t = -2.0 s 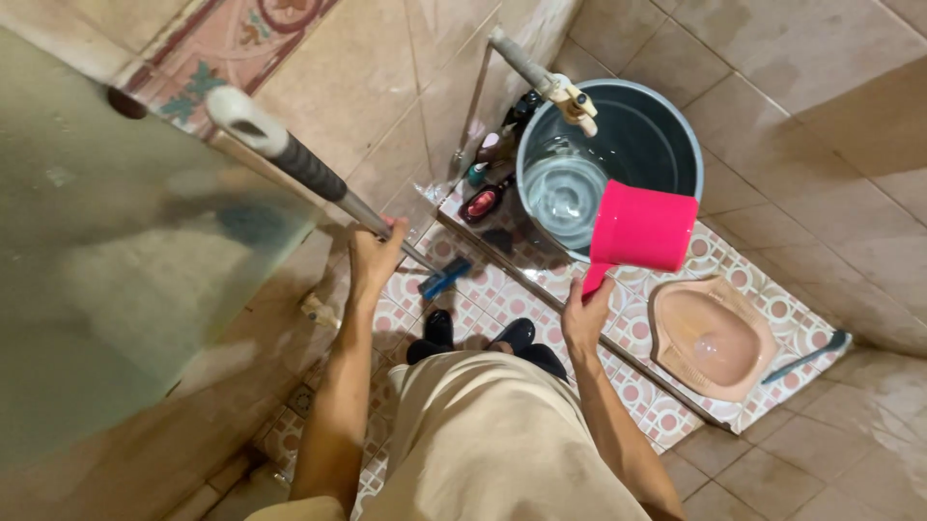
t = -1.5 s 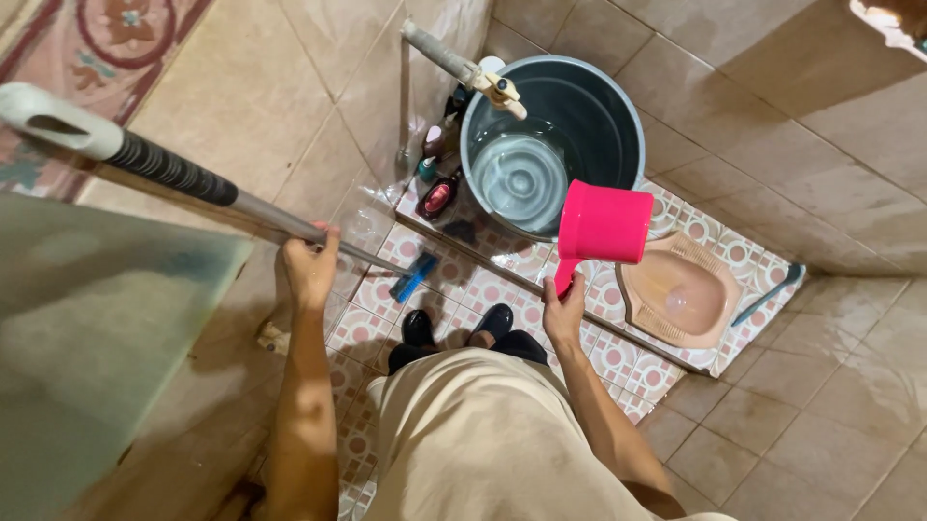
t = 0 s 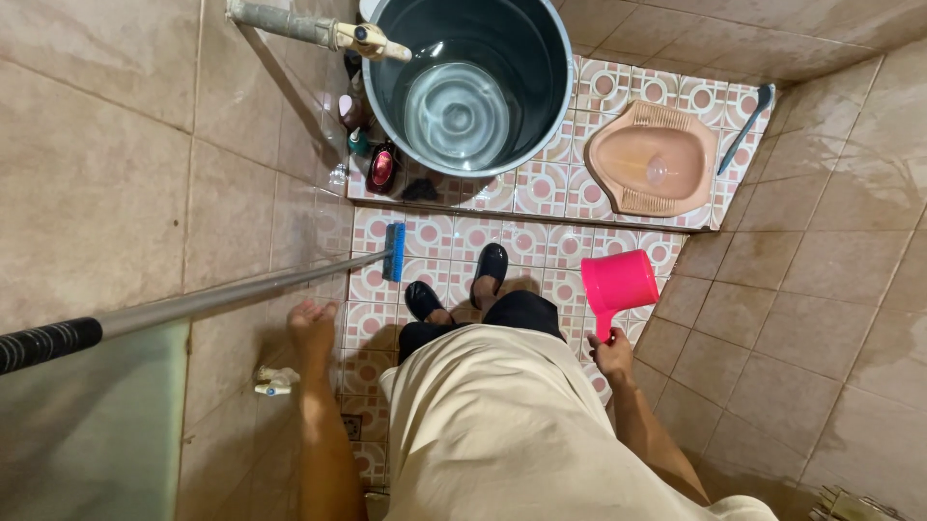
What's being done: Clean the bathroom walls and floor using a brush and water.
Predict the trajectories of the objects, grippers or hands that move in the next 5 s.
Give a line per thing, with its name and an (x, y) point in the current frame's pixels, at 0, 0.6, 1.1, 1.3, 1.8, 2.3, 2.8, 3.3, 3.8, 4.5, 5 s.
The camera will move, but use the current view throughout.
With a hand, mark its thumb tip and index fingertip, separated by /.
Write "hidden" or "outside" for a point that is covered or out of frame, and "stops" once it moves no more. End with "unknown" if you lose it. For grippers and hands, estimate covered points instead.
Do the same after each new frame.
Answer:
long-handled blue floor brush: (239, 294) (239, 294) (239, 294) (239, 294) (239, 294) (256, 317) (317, 307) (330, 317) (564, 354) (676, 492) outside
pink plastic water dipper: (618, 284) (621, 303) (621, 245) (562, 153) (479, 132) (477, 99) stops
left hand: (335, 302)/(318, 300) (374, 339)/(370, 322) (370, 352)/(370, 344) (364, 345)/(363, 337) (264, 292)/(228, 292) (297, 279)/(300, 282) (357, 274)/(351, 294) (371, 291)/(366, 305) (592, 344)/(574, 353) (674, 488)/(669, 466) (628, 495)/(620, 478)
right hand: (588, 335)/(601, 328) (587, 351)/(599, 347) (571, 295)/(579, 291) (537, 212)/(539, 213) (493, 136)/(491, 138) (548, 220)/(545, 223) (520, 275)/(520, 281) (594, 366)/(590, 365) (609, 464)/(602, 467) outside/(642, 508) outside

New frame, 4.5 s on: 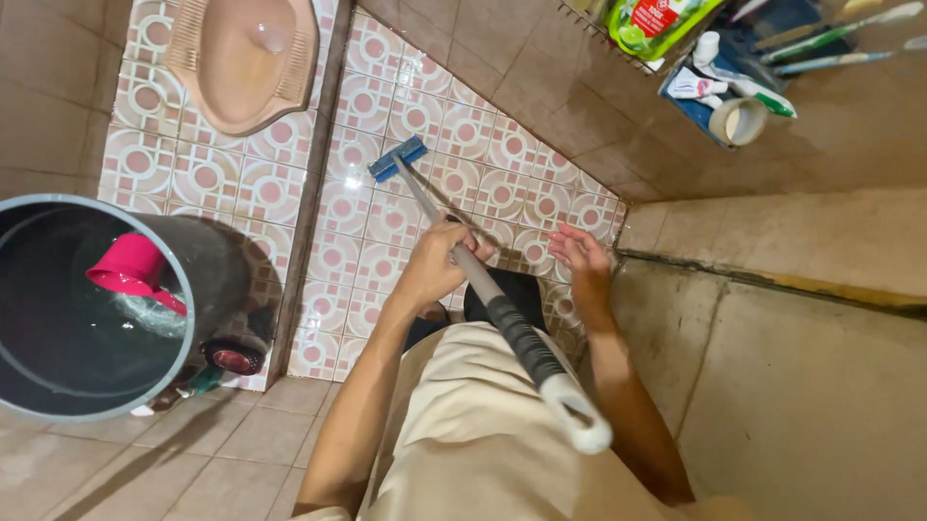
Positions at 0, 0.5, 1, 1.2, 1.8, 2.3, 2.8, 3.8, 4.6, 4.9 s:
long-handled blue floor brush: (475, 272) (525, 297) (650, 346) (668, 358) (571, 299) (508, 256) (493, 260) (495, 202) (490, 146) (488, 129)
left hand: (489, 253)/(466, 250) (520, 268)/(502, 271) (623, 328)/(607, 316) (658, 357)/(650, 347) (548, 265)/(545, 251) (502, 232)/(480, 225) (480, 237)/(465, 239) (507, 225)/(518, 233) (501, 136)/(486, 141) (507, 125)/(492, 134)
right hand: (567, 241)/(560, 232) (654, 346)/(581, 372) (786, 393)/(743, 430) (763, 398)/(728, 381) (603, 331)/(602, 338) (506, 240)/(500, 258) (503, 260)/(502, 271) (493, 174)/(497, 194) (543, 182)/(534, 187) (528, 150)/(520, 161)

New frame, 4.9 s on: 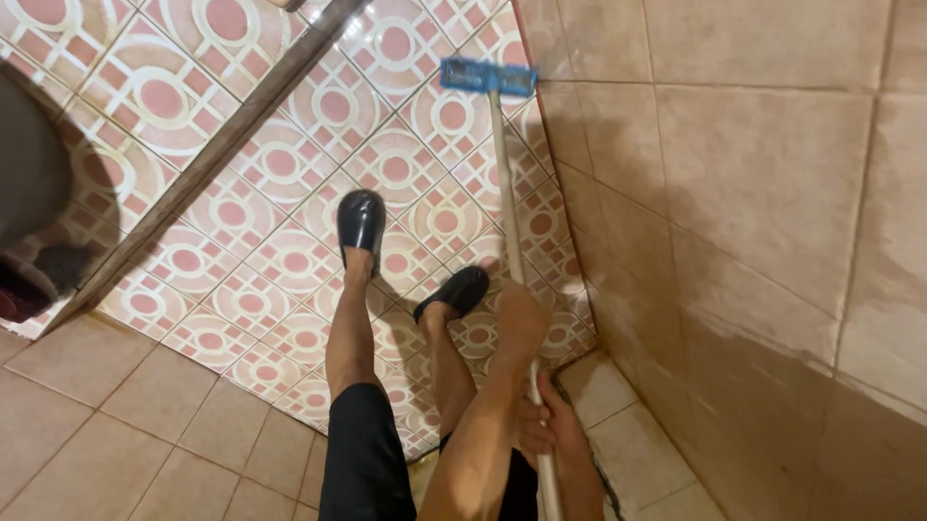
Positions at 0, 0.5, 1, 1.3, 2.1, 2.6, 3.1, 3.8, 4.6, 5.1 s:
long-handled blue floor brush: (519, 289) (525, 290) (482, 260) (505, 278) (475, 289) (450, 382) outside outside outside outside
left hand: (546, 304)/(519, 292) (537, 297)/(515, 287) (493, 253)/(483, 246) (503, 246)/(484, 237) (481, 290)/(475, 290) (463, 351)/(444, 347) (442, 512)/(451, 492) outside outside outside
right hand: (545, 373)/(525, 388) (550, 382)/(527, 397) (505, 328)/(492, 354) (527, 369)/(507, 394) (498, 367)/(489, 402) outside outside unknown

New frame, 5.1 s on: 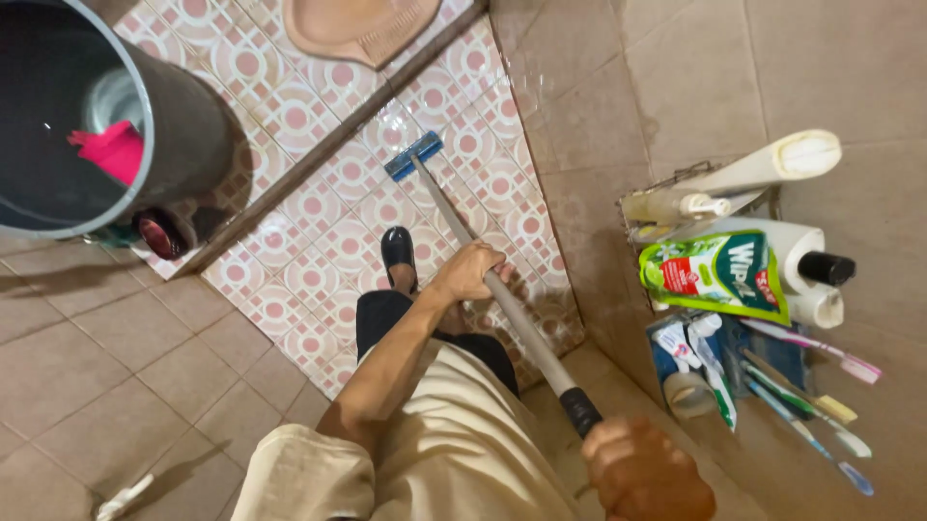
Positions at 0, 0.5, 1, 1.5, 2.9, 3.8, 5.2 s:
long-handled blue floor brush: (510, 304) (508, 291) (557, 326) (552, 306) (524, 297) (545, 306) (540, 337)
left hand: (511, 273)/(495, 275) (506, 268)/(502, 262) (537, 307)/(537, 299) (519, 262)/(514, 260) (517, 288)/(521, 282) (530, 299)/(539, 293) (522, 327)/(533, 325)

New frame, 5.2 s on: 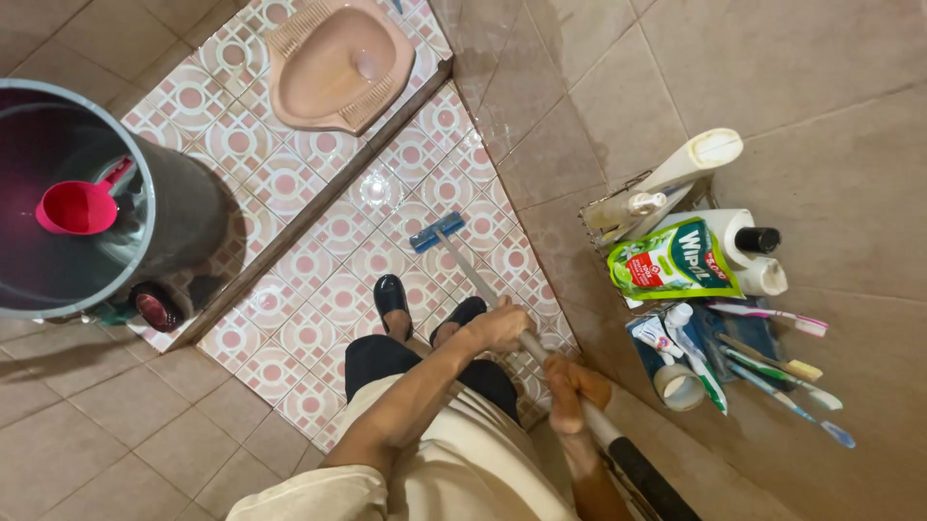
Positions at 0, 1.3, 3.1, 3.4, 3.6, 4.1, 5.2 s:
long-handled blue floor brush: (536, 349) (526, 385) (554, 343) (543, 350) (494, 298) (497, 352) (538, 405)
left hand: (519, 347)/(529, 343) (505, 368)/(502, 361) (527, 336)/(527, 327) (532, 339)/(529, 335) (484, 282)/(481, 279) (489, 331)/(482, 331) (521, 367)/(516, 371)
right hand: (556, 374)/(567, 394) (541, 412)/(546, 434) (588, 371)/(587, 388) (563, 407)/(558, 411) (508, 318)/(503, 324) (510, 385)/(505, 389) (563, 437)/(552, 438)

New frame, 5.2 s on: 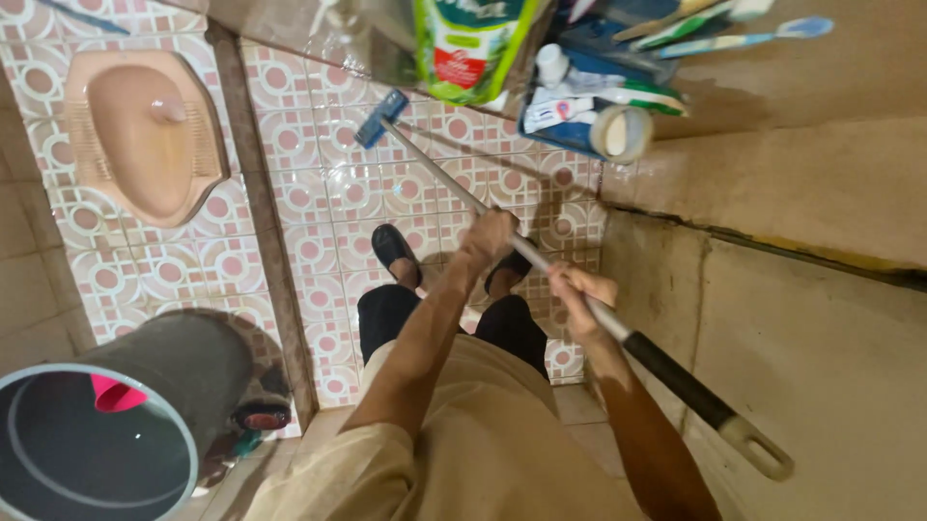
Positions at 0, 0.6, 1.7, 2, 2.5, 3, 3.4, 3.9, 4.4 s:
long-handled blue floor brush: (536, 259) (546, 237) (677, 245) (577, 219) (701, 238) (711, 226) (606, 215) (686, 242) (639, 257)
left hand: (506, 234)/(506, 240) (519, 217)/(515, 220) (637, 231)/(635, 224) (551, 206)/(547, 203) (659, 225)/(655, 220) (658, 215)/(655, 210) (575, 205)/(568, 201) (643, 229)/(639, 223) (597, 241)/(587, 226)
right hand: (563, 276)/(554, 285) (573, 255)/(567, 251) (728, 265)/(744, 282) (621, 232)/(628, 244) (772, 254)/(784, 273) (786, 236)/(799, 265) (651, 225)/(647, 235) (750, 274)/(765, 290) (690, 290)/(714, 298)

